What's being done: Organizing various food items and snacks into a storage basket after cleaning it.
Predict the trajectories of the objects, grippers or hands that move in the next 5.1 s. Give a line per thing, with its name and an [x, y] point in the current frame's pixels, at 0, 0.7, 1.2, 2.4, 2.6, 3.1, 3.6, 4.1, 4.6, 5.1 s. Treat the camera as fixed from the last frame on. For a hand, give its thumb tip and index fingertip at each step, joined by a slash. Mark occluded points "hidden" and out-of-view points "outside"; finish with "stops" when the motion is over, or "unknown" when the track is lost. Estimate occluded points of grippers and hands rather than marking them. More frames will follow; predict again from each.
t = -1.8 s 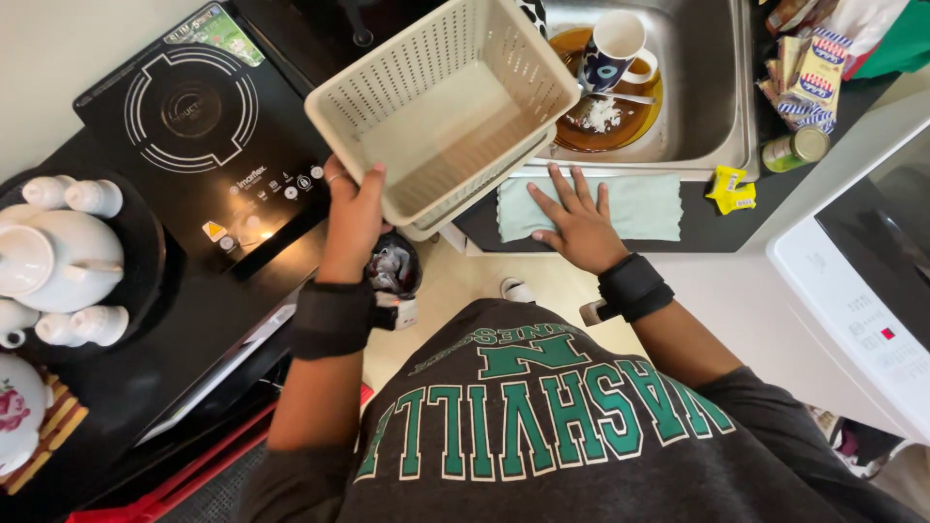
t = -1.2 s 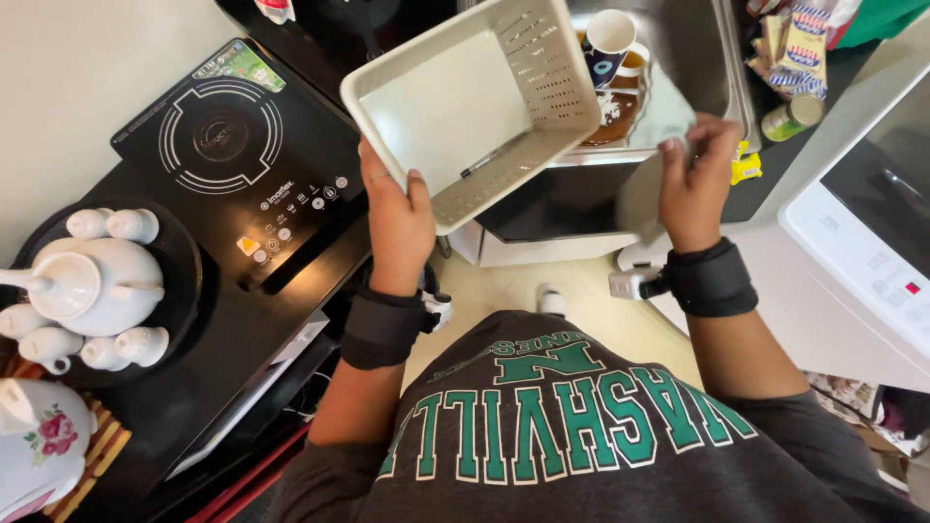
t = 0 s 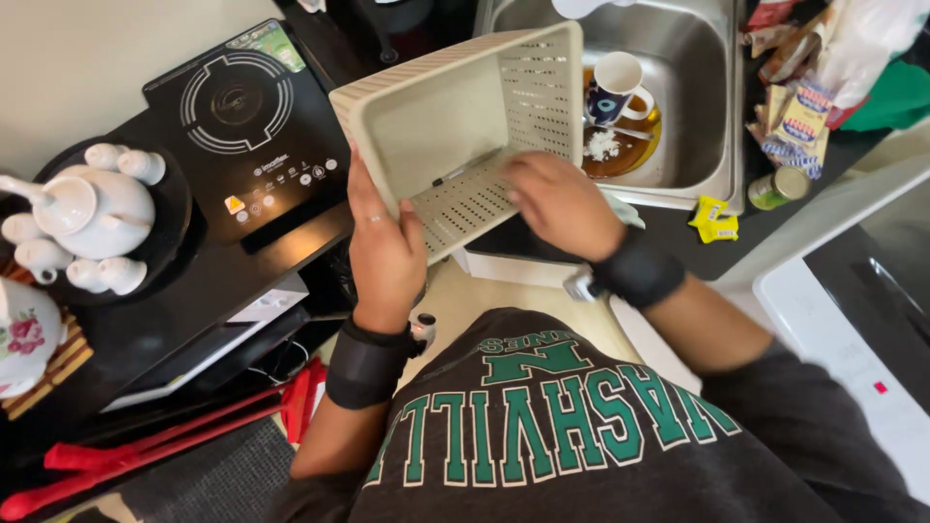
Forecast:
beige perforated plastic basket: [458, 134] [495, 148] [493, 157] [423, 146] [403, 157] [381, 185] [396, 145] [403, 157] [417, 156] [414, 153]
light blue cleaning cloth: [622, 212] [622, 212] [622, 212] [622, 212] [622, 212] [622, 212] [622, 212] [554, 213] [414, 216] [412, 206]
black and white pen: [464, 169] [476, 175] [482, 196] hidden hidden hidden hidden hidden hidden hidden
left hand: [401, 204]/[351, 148] [431, 212]/[403, 156] [424, 212]/[395, 163] [363, 230]/[329, 207] [350, 249]/[315, 229] [332, 269]/[293, 251] [343, 215]/[315, 207] [369, 226]/[341, 215] [389, 229]/[372, 226] [391, 238]/[379, 236]
right hand: [522, 191]/[513, 169] [504, 196]/[497, 160] [512, 198]/[495, 171] [778, 114]/[787, 110] [756, 121]/[762, 119] [774, 65]/[765, 65] [606, 192]/[599, 163] [564, 218]/[553, 188] [448, 232]/[423, 216] [430, 256]/[404, 250]

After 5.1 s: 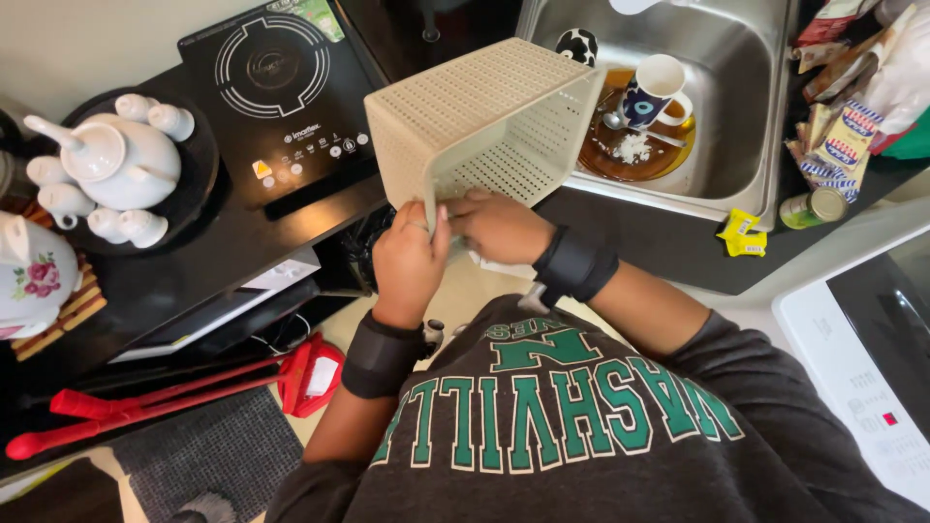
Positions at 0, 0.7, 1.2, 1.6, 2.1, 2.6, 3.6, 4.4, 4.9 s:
beige perforated plastic basket: [480, 131] [484, 141] [483, 140] [487, 137] [490, 140] [488, 139] [496, 154] [496, 146] [494, 159]
light blue cleaning cloth: [460, 187] [457, 174] [452, 181] [477, 263] [462, 197] [471, 166] [508, 161] [497, 165] [490, 168]
right hand: [472, 238]/[446, 229] [490, 204]/[464, 182] [482, 214]/[460, 191] [465, 231]/[440, 216] [497, 218]/[461, 194] [510, 199]/[480, 177] [519, 240]/[500, 172] [483, 286]/[453, 223] [522, 223]/[489, 185]

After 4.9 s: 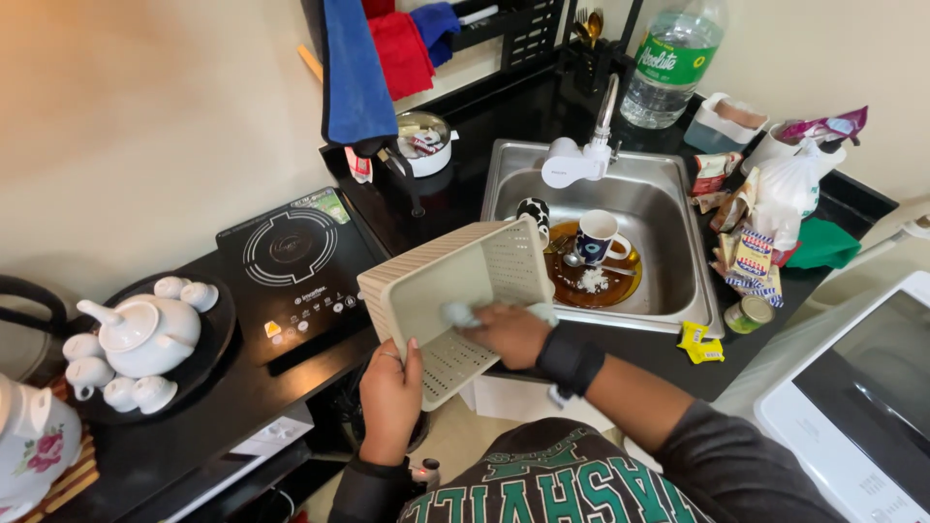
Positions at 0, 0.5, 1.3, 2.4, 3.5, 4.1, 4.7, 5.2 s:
beige perforated plastic basket: [458, 302] [503, 233] [630, 198] [501, 194] [473, 243] [472, 256] [469, 252] [502, 261]
light blue cleaning cloth: [465, 314] [516, 268] [598, 304] [478, 271] [564, 254] [555, 242] [528, 251] [544, 248]
left hand: [415, 342]/[409, 346] [409, 332]/[404, 320] [484, 240]/[522, 253] [458, 265]/[478, 254] [374, 273]/[392, 271] [376, 282]/[391, 280] [382, 283]/[393, 281] [441, 272]/[441, 278]
right hand: [495, 355]/[463, 327] [555, 302]/[519, 291] [635, 247]/[632, 213] [520, 297]/[493, 281] [587, 273]/[548, 237] [590, 287]/[547, 244] [564, 303]/[526, 255] [582, 291]/[537, 261]

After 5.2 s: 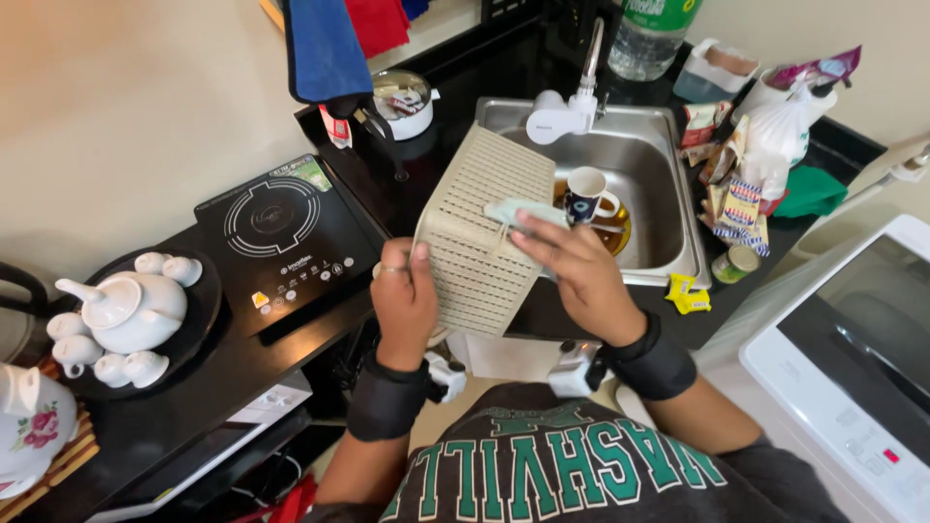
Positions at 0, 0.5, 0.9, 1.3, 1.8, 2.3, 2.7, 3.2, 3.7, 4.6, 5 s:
beige perforated plastic basket: [482, 232] [501, 267] [491, 243] [485, 239] [495, 225] [471, 233] [491, 218] [503, 178] [434, 196] [440, 230] [443, 243]
light blue cleaning cloth: [526, 216] [495, 255] [472, 210] [513, 172] [533, 168] [520, 206] [528, 210] [492, 277] [515, 248] [496, 242] [580, 216]
left hand: [418, 247]/[419, 253] [428, 249]/[423, 254] [422, 231]/[416, 236] [420, 218]/[414, 226] [444, 202]/[435, 209] [389, 234]/[388, 239] [416, 210]/[418, 211] [452, 204]/[451, 200] [326, 241]/[344, 235] [326, 276]/[350, 247] [304, 319]/[339, 265]
right hand: [567, 261]/[519, 232] [559, 266]/[492, 240] [533, 226]/[475, 201] [551, 201]/[507, 168] [575, 209]/[538, 175] [564, 239]/[527, 209] [578, 236]/[533, 210] [521, 298]/[492, 275] [550, 273]/[536, 260] [529, 256]/[489, 227] [579, 232]/[565, 201]

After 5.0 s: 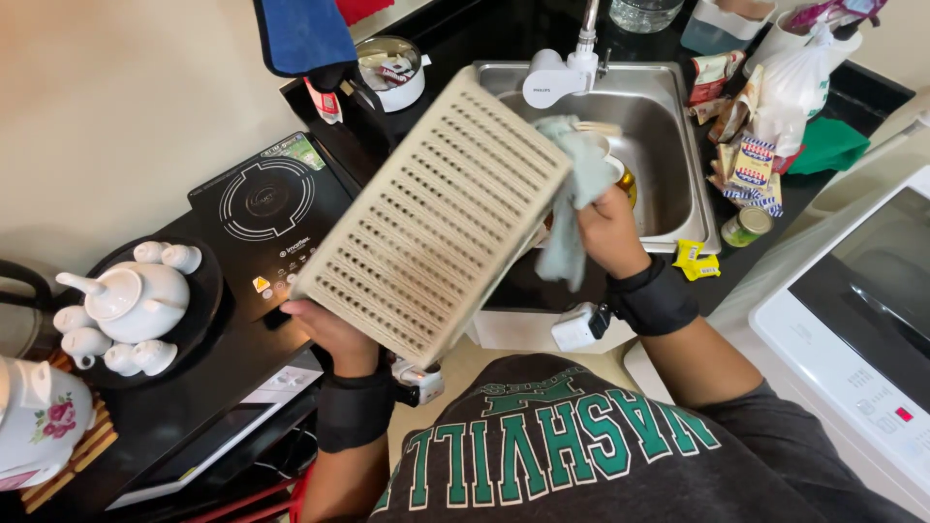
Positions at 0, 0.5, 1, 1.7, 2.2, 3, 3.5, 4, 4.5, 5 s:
beige perforated plastic basket: [432, 215] [443, 209] [468, 208] [464, 201] [472, 182] [508, 187] [510, 169] [434, 175] [263, 184] [264, 216]
beige perforated flat lid: [436, 310] [436, 310] [436, 310] [436, 310] [436, 310] [436, 310] [436, 310] [436, 310] [436, 310] [445, 237]
light blue cleaning cloth: [575, 182] [570, 214] [556, 305] [563, 227] [568, 173] [477, 188] [465, 217] [451, 249] [548, 262] [528, 217]
left hand: [291, 298]/[326, 242] [376, 286]/[346, 287] [399, 338]/[364, 331] [378, 282]/[325, 232] [424, 259]/[403, 204] [453, 265]/[457, 209] [452, 261]/[451, 220] [405, 262]/[380, 230] [272, 295]/[195, 289] [265, 307]/[196, 299]
right hand: [575, 199]/[560, 165] [576, 230]/[554, 194] [568, 282]/[561, 193] [572, 228]/[583, 171] [561, 186]/[571, 146] [490, 201]/[478, 153] [462, 251]/[439, 228] [502, 250]/[453, 229] [546, 254]/[541, 224] [534, 230]/[543, 224]

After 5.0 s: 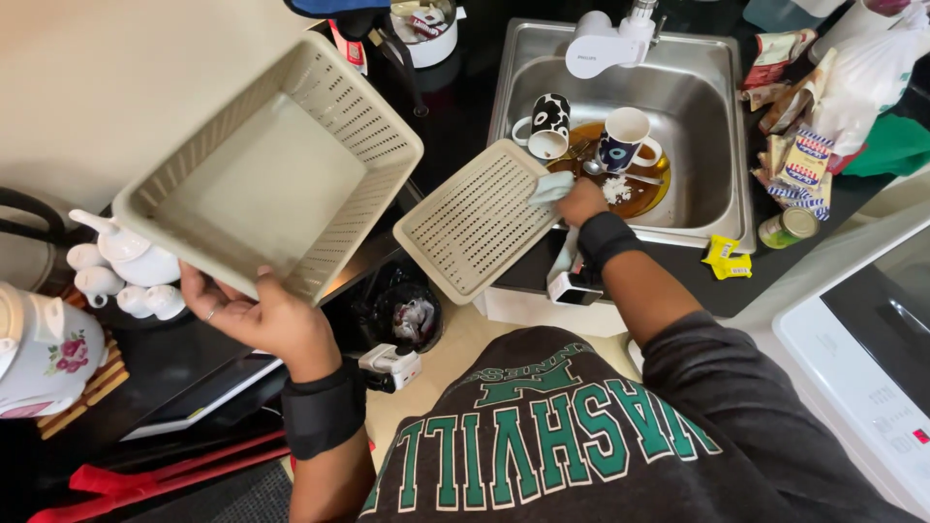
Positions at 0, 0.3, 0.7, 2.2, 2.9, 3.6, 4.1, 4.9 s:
beige perforated plastic basket: [272, 171] [350, 150] [428, 126] [475, 113] stops
beige perforated flat lid: [477, 221] [563, 214] [668, 233] [511, 101] [607, 181] [601, 163] [574, 169] [532, 142]
light blue cleaning cloth: [554, 189] [655, 191] [742, 227] [507, 226] [640, 135] [596, 149] [630, 143] [627, 179]
left hand: [270, 273]/[194, 259] [322, 223]/[267, 198] [383, 172]/[344, 148] [485, 234]/[471, 204] [515, 271]/[508, 223] [519, 270]/[513, 229] [496, 279]/[492, 245] [456, 259]/[449, 228]
right hand: [558, 203]/[569, 197] [654, 205]/[650, 191] [740, 241]/[738, 217] [530, 271]/[500, 234] [629, 168]/[636, 118] [607, 202]/[594, 141] [628, 193]/[620, 139] [627, 223]/[618, 166]

